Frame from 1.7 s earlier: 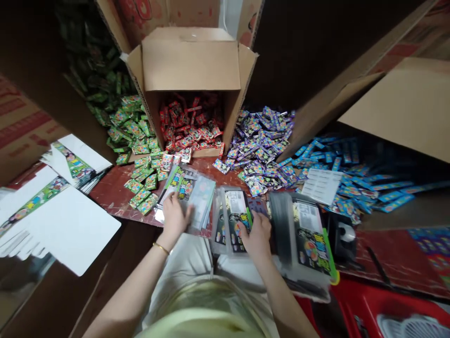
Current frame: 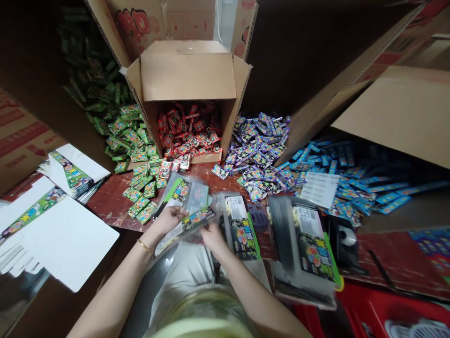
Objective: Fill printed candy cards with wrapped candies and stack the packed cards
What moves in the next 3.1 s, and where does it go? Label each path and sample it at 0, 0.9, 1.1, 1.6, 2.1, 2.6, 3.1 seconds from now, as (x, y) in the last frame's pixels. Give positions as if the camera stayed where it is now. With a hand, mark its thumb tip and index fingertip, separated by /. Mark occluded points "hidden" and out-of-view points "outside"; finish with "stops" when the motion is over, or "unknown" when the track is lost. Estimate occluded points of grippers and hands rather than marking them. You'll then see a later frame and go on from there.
small bunch of green and black candy cards: (184, 228) (189, 252) (192, 273) (194, 287) (204, 227) (220, 226) (228, 209)
left hand: (191, 213)/(185, 218) (199, 218)/(201, 224) (213, 236)/(207, 247) (198, 277)/(195, 279) (200, 215)/(199, 220) (189, 194)/(180, 187) (185, 189)/(180, 190)
right hand: (199, 221)/(200, 209) (230, 209)/(228, 210) (231, 218)/(231, 219) (258, 221)/(262, 216) (220, 228)/(221, 220) (224, 229)/(226, 228) (232, 213)/(235, 210)

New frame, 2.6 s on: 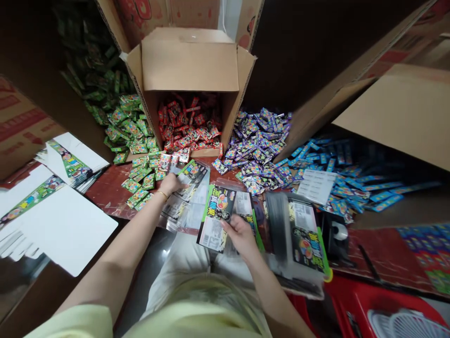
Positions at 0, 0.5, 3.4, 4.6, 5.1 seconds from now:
small bunch of green and black candy cards: (217, 217) (225, 201) (186, 191) (172, 198) (167, 203)
left hand: (188, 187)/(179, 180) (184, 182)/(179, 183) (185, 193)/(184, 194) (162, 202)/(162, 198) (165, 199)/(166, 196)
right hand: (221, 221)/(223, 220) (229, 205)/(232, 203) unknown

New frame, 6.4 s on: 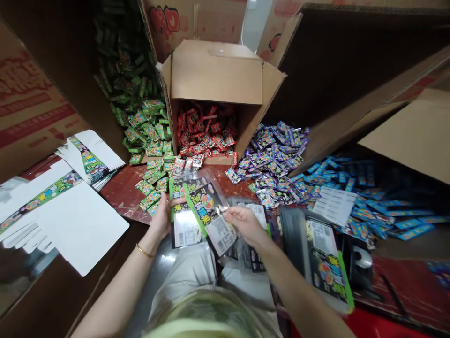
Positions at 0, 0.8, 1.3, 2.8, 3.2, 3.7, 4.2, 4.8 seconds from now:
small bunch of green and black candy cards: (186, 216) (163, 243) (163, 236) (163, 223) (174, 225) (174, 223) (162, 216) (182, 237)
left hand: (168, 190)/(187, 200) (162, 226)/(155, 217) (161, 223)/(158, 213) (164, 215)/(165, 212) (174, 219)/(175, 216) (174, 216)/(174, 213) (161, 212)/(160, 209) (174, 220)/(171, 215)
right hand: (223, 214)/(225, 217) (208, 215)/(211, 190) (214, 204)/(217, 189) (190, 227)/(187, 213) (198, 211)/(204, 204) (193, 211)/(197, 206) unknown

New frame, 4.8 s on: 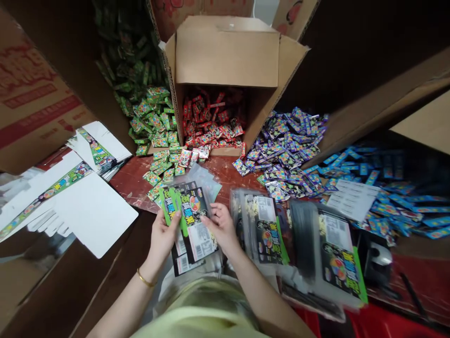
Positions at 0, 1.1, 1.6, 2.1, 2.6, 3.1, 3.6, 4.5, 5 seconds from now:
stack of printed candy cards in clear sleeves: (264, 229) (264, 229) (258, 222) (253, 235) (269, 206) (274, 192) (256, 208) (254, 213) (252, 212)
small bunch of green and black candy cards: (188, 227) (221, 258) (277, 230) (250, 231) hidden hidden hidden hidden hidden
left hand: (181, 211)/(177, 206) (215, 194)/(213, 204) (246, 223)/(237, 210) unknown
right hand: (202, 217)/(211, 205) (225, 248)/(221, 235) (283, 232)/(284, 227) (255, 226)/(257, 222) (250, 211)/(268, 198) (263, 192)/(266, 193) unknown

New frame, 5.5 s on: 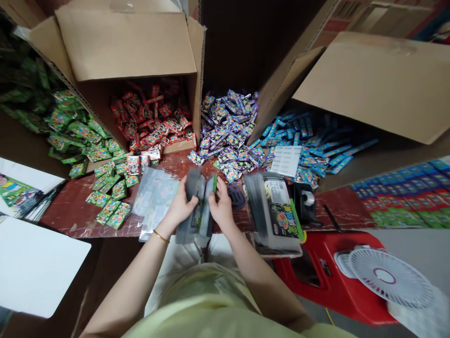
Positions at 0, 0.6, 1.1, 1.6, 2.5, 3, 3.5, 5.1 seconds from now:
stack of printed candy cards in clear sleeves: (195, 207) (186, 208) (191, 229) (201, 193) (202, 194) (207, 191) (212, 194) (196, 228)
left hand: (197, 197)/(188, 177) (189, 202)/(183, 191) (185, 211)/(187, 205) (201, 208)/(184, 185) (212, 213)/(179, 179) (207, 211)/(199, 195) unknown
right hand: (208, 195)/(217, 178) (218, 202)/(216, 196) (200, 229)/(187, 231) (196, 209)/(209, 185) (226, 184)/(217, 172) (203, 206)/(204, 198) (197, 206)/(203, 202) (216, 203)/(200, 208)

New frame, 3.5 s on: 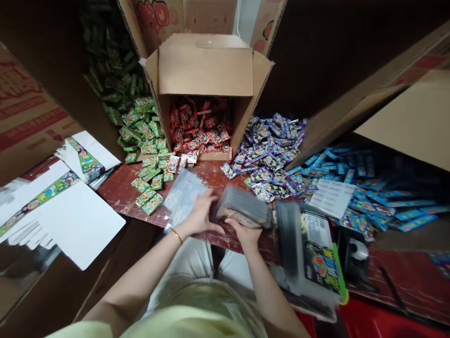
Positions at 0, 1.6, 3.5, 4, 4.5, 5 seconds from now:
stack of printed candy cards in clear sleeves: (243, 208) (221, 237) (220, 200) (210, 202) (236, 235) (274, 228)
small purple plastic tool: (268, 217) (268, 217) hidden (268, 216) (319, 225) (428, 300)
right hand: (226, 216)/(232, 214) (245, 219)/(225, 219) (214, 229)/(212, 188) (258, 221)/(265, 212) (291, 225)/(302, 215) (389, 294)/(400, 285)

